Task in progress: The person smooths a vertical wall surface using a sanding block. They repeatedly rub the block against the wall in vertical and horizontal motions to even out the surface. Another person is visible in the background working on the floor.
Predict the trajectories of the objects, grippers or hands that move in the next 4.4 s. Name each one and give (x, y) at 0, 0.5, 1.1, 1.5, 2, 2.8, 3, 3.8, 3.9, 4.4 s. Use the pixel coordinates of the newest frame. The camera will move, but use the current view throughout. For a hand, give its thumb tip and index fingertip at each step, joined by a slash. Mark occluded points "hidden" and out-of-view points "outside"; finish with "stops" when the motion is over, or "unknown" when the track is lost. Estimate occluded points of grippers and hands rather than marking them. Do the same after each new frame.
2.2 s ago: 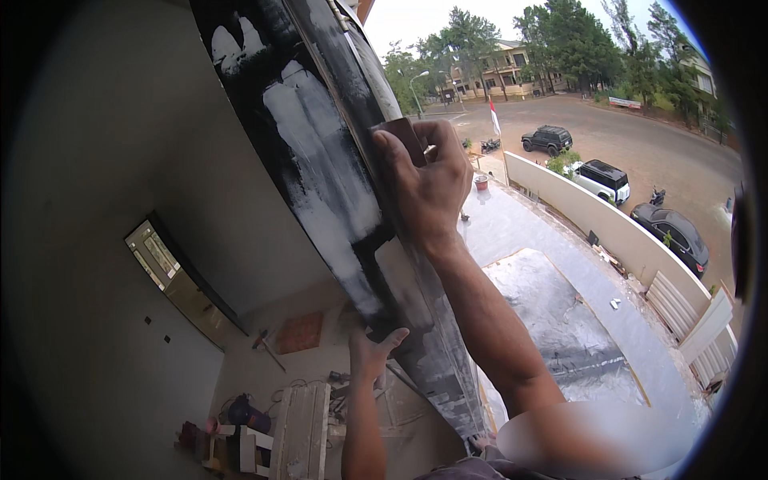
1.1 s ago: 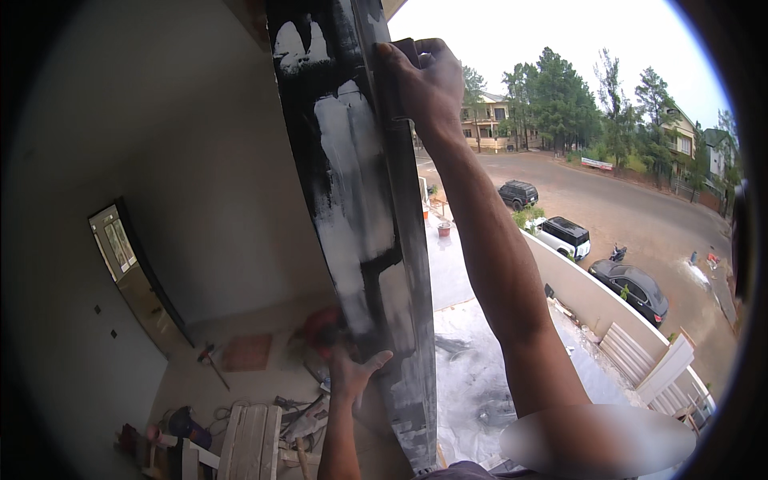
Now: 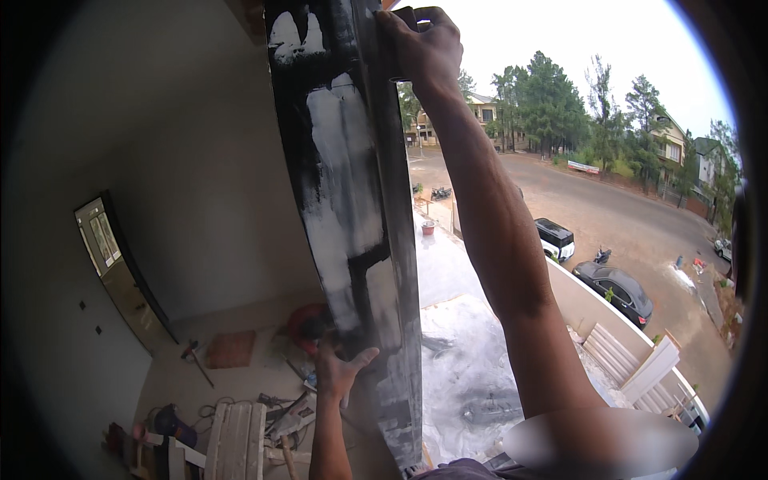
reddish-brown folded sandpaper: (402, 19) (403, 46) (412, 170) (414, 262) (413, 311) (415, 442) (423, 434) (427, 418) (412, 424) (411, 361)
gray folded sandpaper: hidden hidden hidden hidden hidden (392, 412) (409, 406) (417, 440) (429, 455) (400, 440)
left hand: (376, 351)/(346, 329) (374, 351)/(345, 331) (375, 351)/(348, 332) (373, 349)/(344, 328) (358, 350)/(332, 332) (359, 384)/(364, 370) (375, 389)/(381, 363) (402, 427)/(407, 427) (415, 437)/(418, 438) (384, 429)/(387, 426)
right hand: (379, 28)/(408, 32) (384, 37)/(405, 41) (370, 17)/(389, 16) (392, 243)/(413, 240) (405, 305)/(419, 304) (403, 435)/(404, 435) (414, 425)/(414, 426) (423, 407)/(426, 414) (413, 418)/(421, 425) (406, 357)/(417, 360)

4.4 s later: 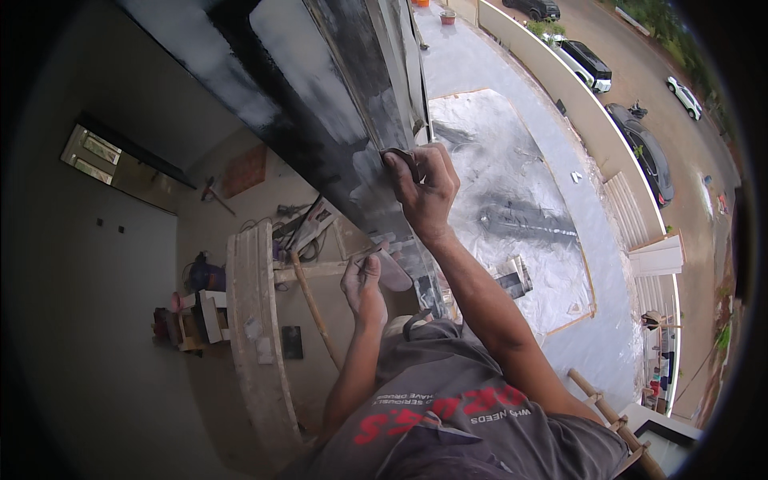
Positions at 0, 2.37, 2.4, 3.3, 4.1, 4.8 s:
reddish-brown folded sandpaper: (401, 162) (350, 199) (343, 197) (270, 90) (277, 94) (272, 97)
gray folded sandpaper: (391, 270) (413, 214) (410, 203) hidden hidden hidden
left hand: (371, 255)/(377, 248) (374, 219)/(378, 215) (362, 218)/(366, 212) (326, 112)/(290, 94) (345, 115)/(313, 95) (335, 120)/(306, 99)
right hand: (394, 156)/(410, 160) (423, 225)/(410, 192) (426, 212)/(416, 177) unknown

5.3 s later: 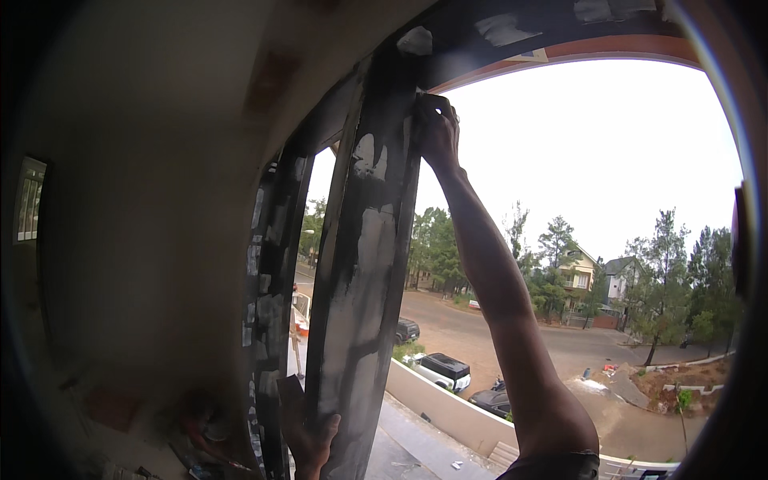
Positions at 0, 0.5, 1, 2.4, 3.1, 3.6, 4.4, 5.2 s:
reddish-brown folded sandpaper: (290, 391) (295, 384) hidden hidden hidden hidden (351, 478) (353, 463)
gray folded sandpaper: (424, 98) (397, 295) (358, 479) outside outside outside outside (378, 476)
left hand: (341, 418)/(311, 396) (335, 412)/(304, 394) (311, 412)/(298, 405) (304, 408)/(284, 396) (263, 412)/(242, 402) (249, 432)/(228, 417) outside (358, 465)/(342, 456)
right hand: (426, 111)/(419, 98) (386, 316)/(386, 294) outside outside/(359, 478) outside outside (357, 467)/(350, 473) (365, 455)/(352, 452)

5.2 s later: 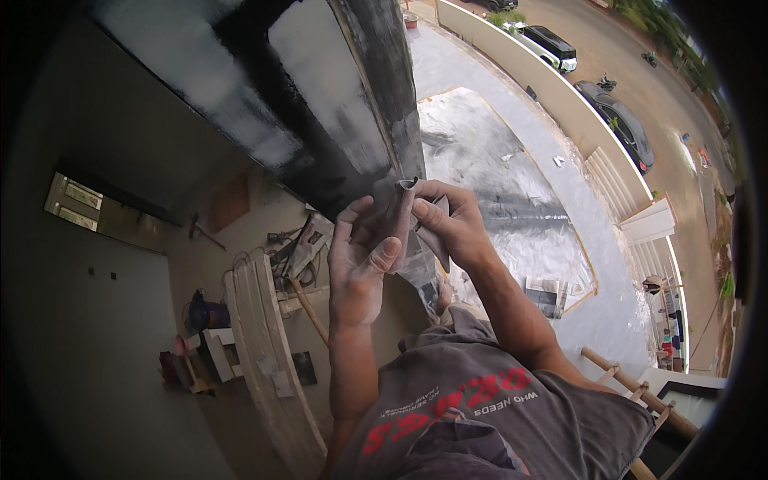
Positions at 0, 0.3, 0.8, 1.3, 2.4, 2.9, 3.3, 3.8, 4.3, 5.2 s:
reddish-brown folded sandpaper: (394, 218) (372, 236) (374, 220) (328, 245) (231, 85) (285, 152) (250, 97) hidden hidden hidden
gray folded sandpaper: (434, 238) (425, 244) (418, 239) (386, 261) (436, 248) (470, 263) (458, 265) (451, 258) (440, 250) (471, 269)
left hand: (393, 233)/(379, 206) (379, 248)/(365, 211) (330, 306)/(352, 217) (324, 272)/(311, 232) (282, 95)/(236, 44) (314, 120)/(260, 74) (282, 73)/(223, 24) unknown
right hand: (413, 203)/(400, 191) (406, 210)/(400, 209) (410, 172)/(397, 180) (366, 220)/(366, 223) (431, 228)/(429, 237) (461, 233)/(459, 241) (452, 240)/(451, 247) (445, 234)/(443, 241) (431, 224)/(430, 231) (468, 243)/(465, 251)

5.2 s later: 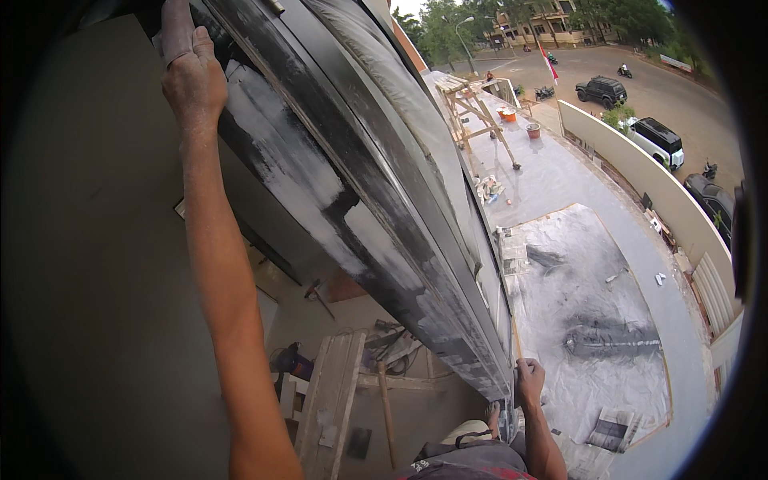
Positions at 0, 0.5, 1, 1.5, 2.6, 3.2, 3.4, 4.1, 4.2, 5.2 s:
reddish-brown folded sandpaper: (176, 29) (263, 102) (207, 69) (180, 52) (346, 226) (349, 245) (311, 204) (320, 236) (342, 255) (330, 179)
gray folded sandpaper: (518, 384) (534, 391) (533, 392) (518, 386) (522, 391) (521, 390) (524, 393) (524, 393) (524, 393) (531, 406)
left hand: (218, 40)/(209, 15) (275, 85)/(262, 49) (225, 59)/(218, 44) (208, 40)/(199, 30) (359, 237)/(334, 212) (361, 252)/(336, 229) (346, 224)/(316, 201) (350, 243)/(323, 220) (362, 256)/(333, 234) (346, 179)/(314, 147)
right hand: (521, 360)/(519, 367) (540, 366)/(536, 370) (535, 368)/(533, 373) (518, 365)/(518, 370) (522, 368)/(522, 373) (520, 368)/(521, 372) (523, 371)/(524, 375) (524, 371)/(524, 375) (523, 372)/(524, 375) (532, 383)/(532, 388)

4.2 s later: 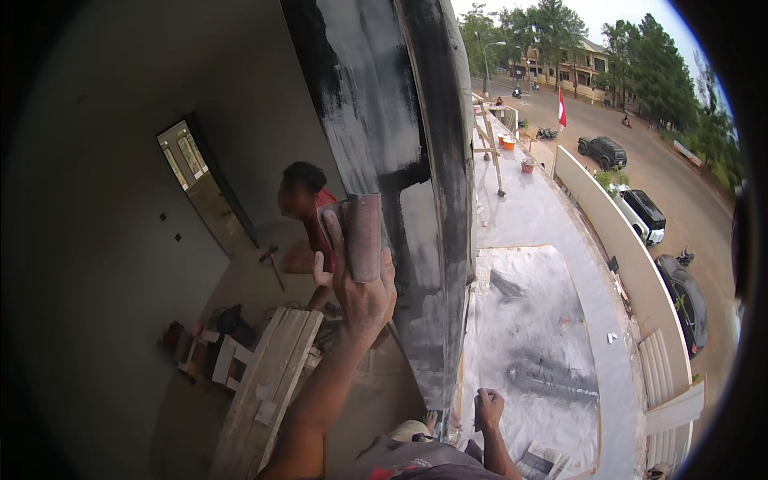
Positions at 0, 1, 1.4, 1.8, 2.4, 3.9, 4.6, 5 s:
reddish-brown folded sandpaper: (361, 234) (389, 148) (387, 133) (377, 78) (379, 49) outside outside outside
left hand: (382, 242)/(359, 209) (405, 155)/(388, 108) (405, 137)/(384, 96) (401, 85)/(380, 54) (400, 67)/(366, 24) outside outside outside

